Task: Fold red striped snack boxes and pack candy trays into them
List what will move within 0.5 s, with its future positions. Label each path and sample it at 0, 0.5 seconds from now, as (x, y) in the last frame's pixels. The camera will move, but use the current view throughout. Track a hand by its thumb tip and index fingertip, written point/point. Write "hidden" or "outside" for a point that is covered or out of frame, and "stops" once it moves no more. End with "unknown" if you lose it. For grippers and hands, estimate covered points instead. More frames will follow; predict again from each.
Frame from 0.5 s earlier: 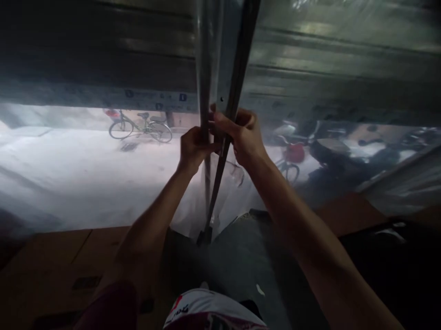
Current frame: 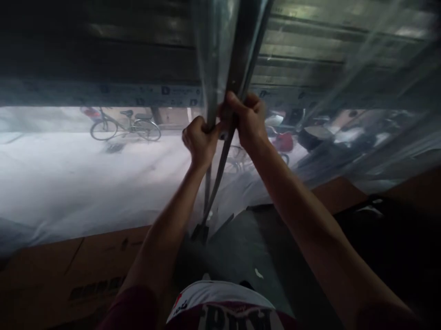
clear plastic curtain panel: (110, 119) (125, 125)
clear plastic curtain panel: (324, 105) (294, 122)
left hand: (219, 125)/(205, 137) (194, 132)/(179, 129)
right hand: (223, 94)/(228, 105) (208, 113)/(211, 109)

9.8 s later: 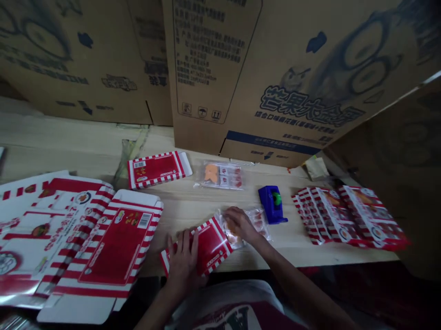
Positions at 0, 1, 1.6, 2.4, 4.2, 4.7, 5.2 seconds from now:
red striped snack box: (200, 249) (217, 267) (242, 280) (252, 302) (257, 311) (260, 311) (256, 312)
clear wrapped candy tray: (243, 227) (241, 245) hidden hidden hidden hidden hidden
left hand: (200, 272)/(195, 232) (207, 272)/(207, 235) (231, 265)/(212, 242) (234, 271)/(232, 273) (242, 275)/(243, 274) (242, 270)/(240, 271) (239, 268)/(235, 270)
right hand: (227, 219)/(222, 218) (239, 234)/(234, 227) (249, 251)/(253, 237) (255, 260)/(256, 262) (259, 267)/(260, 268) (288, 217)/(284, 217) (285, 221)/(280, 220)

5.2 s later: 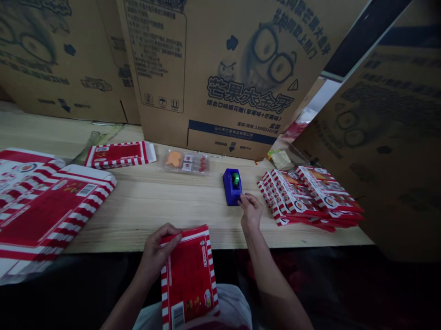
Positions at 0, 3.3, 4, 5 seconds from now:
red striped snack box: (188, 278) (285, 189) stops
red striped snack box: (55, 215) (56, 188) (184, 238) (179, 262)
left hand: (180, 235)/(178, 240) (77, 212)/(12, 169) (167, 227)/(169, 233) (159, 221)/(162, 217)

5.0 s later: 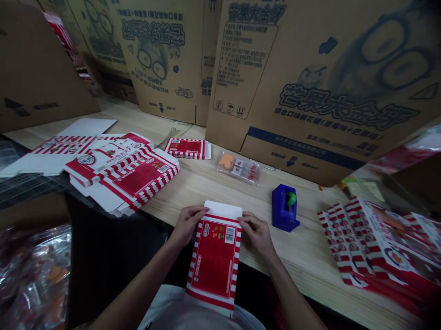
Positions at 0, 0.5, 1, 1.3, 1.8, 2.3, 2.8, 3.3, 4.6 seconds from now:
red striped snack box: (216, 258) (214, 268) (214, 276) (216, 271) (216, 274) (219, 275) (220, 276) (217, 255) (192, 263)
left hand: (207, 212)/(208, 209) (211, 218)/(211, 219) (213, 224)/(213, 227) (214, 214)/(206, 227) (210, 225)/(212, 225) (215, 225)/(216, 226) (212, 229)/(215, 228) (213, 219)/(209, 211) (225, 229)/(224, 227)
right hand: (241, 222)/(238, 221) (239, 225)/(234, 225) (235, 229)/(232, 232) (230, 220)/(231, 227) (234, 228)/(230, 223) (238, 225)/(241, 230) (238, 235)/(237, 234) (296, 215)/(295, 217) (224, 235)/(232, 236)

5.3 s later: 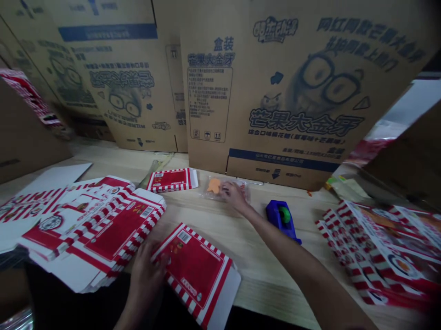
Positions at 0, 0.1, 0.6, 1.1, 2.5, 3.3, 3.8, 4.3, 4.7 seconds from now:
red striped snack box: (196, 273) (198, 272) (196, 270) (182, 254) (191, 264) (200, 268) (209, 255) outside outside
clear wrapped candy tray: (226, 190) (226, 188) (227, 204) (258, 263) (258, 278) (250, 277) hidden hidden hidden
left hand: (170, 251)/(163, 242) (180, 271)/(176, 240) (183, 299)/(214, 250) (188, 279)/(192, 231) (197, 298)/(209, 244) (210, 304)/(218, 249) (224, 280)/(205, 231) (221, 298)/(212, 257) (219, 286)/(210, 290)
right hand: (222, 191)/(220, 189) (222, 182)/(220, 182) (229, 187)/(226, 186) (257, 229)/(249, 216) (236, 248)/(232, 240) (263, 274)/(259, 268) (245, 280)/(260, 282) (254, 284)/(254, 262) (249, 285)/(255, 293)

